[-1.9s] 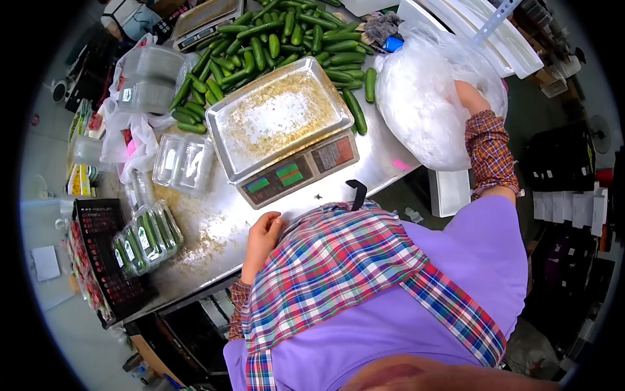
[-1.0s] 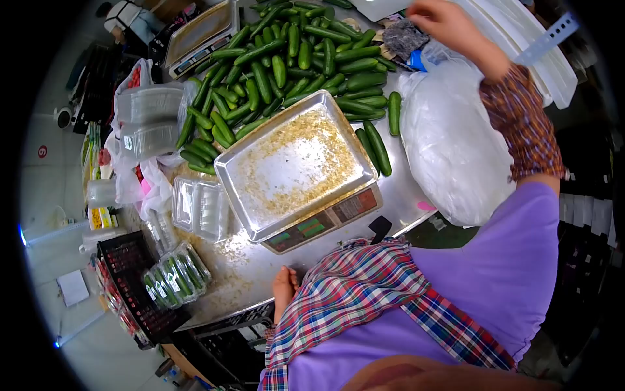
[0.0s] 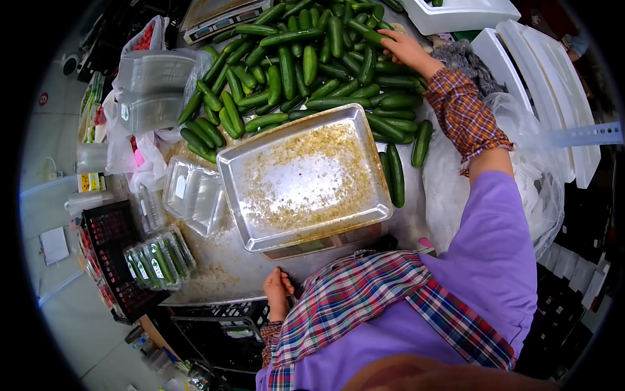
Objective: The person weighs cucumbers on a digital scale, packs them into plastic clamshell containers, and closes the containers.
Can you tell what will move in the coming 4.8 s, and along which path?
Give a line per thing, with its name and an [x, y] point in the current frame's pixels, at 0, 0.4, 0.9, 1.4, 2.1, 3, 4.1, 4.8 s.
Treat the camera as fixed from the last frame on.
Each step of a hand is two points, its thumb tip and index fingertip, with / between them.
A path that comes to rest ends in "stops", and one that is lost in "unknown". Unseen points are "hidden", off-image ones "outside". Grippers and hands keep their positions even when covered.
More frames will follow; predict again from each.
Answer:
dark green cucumber: hidden hidden hidden hidden [292, 50] [297, 59] [284, 194] [288, 195]
green cucumber: hidden hidden hidden [343, 22] [303, 47] [311, 61] [303, 208] [307, 210]
left hand: [276, 269]/[285, 277] [276, 268]/[286, 276] [277, 270]/[285, 277] [273, 274]/[282, 283] [271, 279]/[279, 288] stops
right hand: [385, 43]/[379, 36] [314, 78]/[303, 75] [298, 80]/[287, 80] outside/[327, 5] [297, 50]/[280, 39] [306, 58]/[291, 47] [280, 235]/[255, 200] [360, 79]/[353, 56]

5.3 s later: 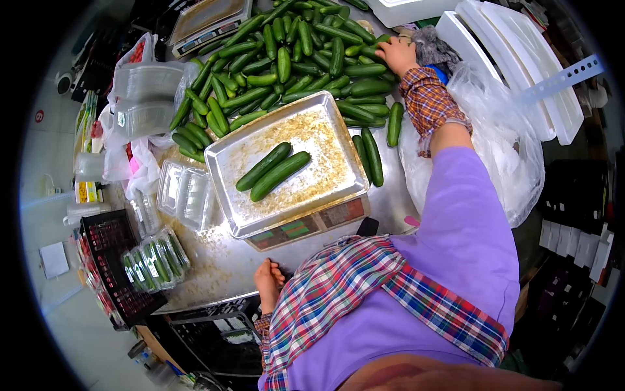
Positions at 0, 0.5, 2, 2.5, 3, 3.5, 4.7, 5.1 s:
right hand: [381, 52]/[385, 46] [317, 57]/[319, 55] [326, 45]/[333, 32] [278, 26]/[283, 13] [294, 38]/[290, 23] [302, 33]/[300, 18] outside [313, 14]/[313, 10]

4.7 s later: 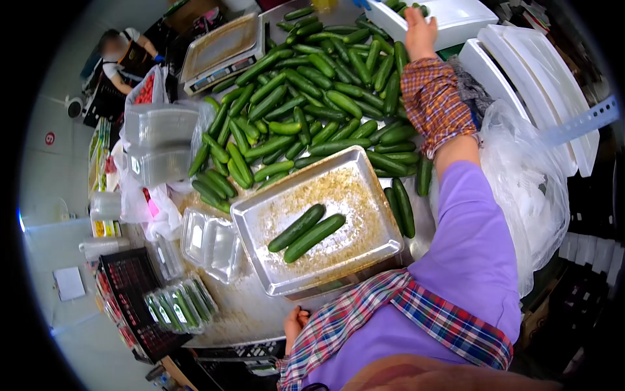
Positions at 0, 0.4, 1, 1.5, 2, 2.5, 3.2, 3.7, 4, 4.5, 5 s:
green cucumber: hidden hidden hidden hidden hidden hidden [350, 67] [369, 64] [370, 96] [398, 109] [399, 100]
right hand: [417, 10]/[423, 7] [329, 56]/[328, 51] [313, 90]/[305, 74] [325, 82]/[316, 63] [309, 52]/[307, 45] [309, 52]/[313, 48] [339, 74]/[334, 61] [378, 36]/[366, 44] [355, 62]/[355, 86] [379, 87]/[378, 95] [402, 109]/[400, 83]

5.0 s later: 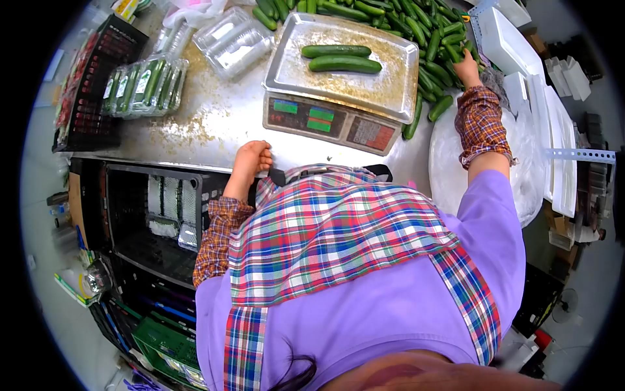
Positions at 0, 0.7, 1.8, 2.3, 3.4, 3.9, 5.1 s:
clear plastic clamshell container: [173, 40] [173, 40] [173, 40] hidden hidden [164, 39] [161, 29]
left hand: [265, 142]/[268, 147] [237, 59]/[231, 58] [194, 31]/[193, 30] [214, 12]/[210, 13] [184, 38]/[180, 37] [171, 32]/[169, 34] [169, 31]/[169, 37]
right hand: [455, 61]/[463, 49] [473, 28]/[470, 20] [497, 171]/[496, 175] [517, 212]/[518, 206] [500, 217]/[501, 212] [493, 217]/[496, 211] [192, 41]/[182, 39]

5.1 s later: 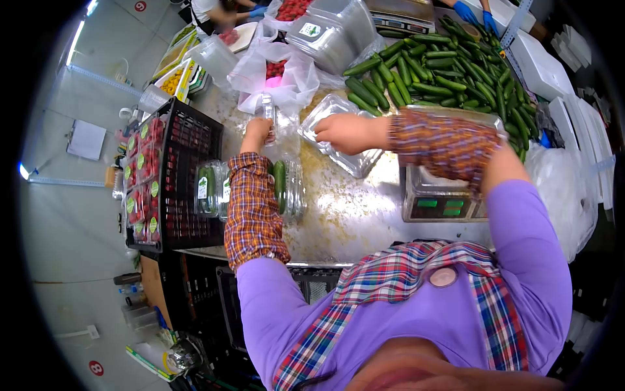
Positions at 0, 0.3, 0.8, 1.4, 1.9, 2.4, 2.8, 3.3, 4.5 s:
clear plastic clamshell container: [264, 117] [268, 124] [179, 84] [366, 216] [374, 218] [376, 217] [383, 222] [395, 234] [395, 234]
white foam net sleeve: hidden hidden hidden hidden hidden hidden [595, 196] [480, 261] [456, 289]
left hand: [271, 119]/[272, 126] [258, 121]/[261, 125] [183, 114]/[186, 111] [366, 251]/[361, 250] [384, 254]/[376, 247] [393, 247]/[390, 245] [393, 243]/[387, 237] [474, 255]/[474, 238] [459, 274]/[458, 271]
right hand: [336, 144]/[321, 141] [294, 149]/[286, 144] [301, 148]/[291, 144] [602, 140]/[603, 137] [563, 196]/[562, 192] [565, 197]/[564, 195] [601, 197]/[600, 196] [484, 248]/[479, 238] [472, 281]/[461, 282]

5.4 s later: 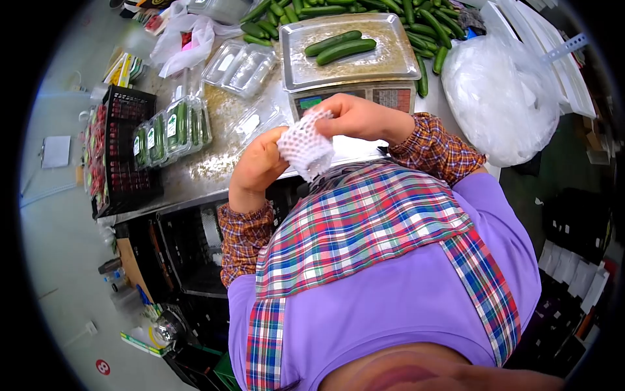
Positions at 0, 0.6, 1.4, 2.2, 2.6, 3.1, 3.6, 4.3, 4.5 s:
dark green cucumber: [333, 42] [333, 42] [333, 42] [333, 42] [333, 42] [333, 42] [333, 42] [319, 36] [256, 101]
green cucumber: [346, 51] [346, 51] [346, 51] [346, 51] [346, 51] [346, 51] [346, 51] [330, 47] [270, 109]
white foam net sleeve: [307, 147] [341, 173] [363, 139] [348, 124] [259, 129] [255, 155] stops
left hand: [279, 147]/[305, 142] [335, 151]/[339, 147] [345, 116]/[345, 127] [281, 86]/[286, 98] [226, 148]/[215, 140] [240, 165]/[240, 161] [238, 166]/[239, 164] [213, 178]/[213, 178] [208, 174]/[208, 174]
right hand: [315, 130]/[303, 137] [349, 159]/[346, 150] [348, 132]/[348, 116] [342, 90]/[334, 110] [298, 98]/[302, 92] [280, 137]/[276, 136] [281, 133]/[274, 133] [343, 44]/[323, 27] [283, 101]/[255, 90]

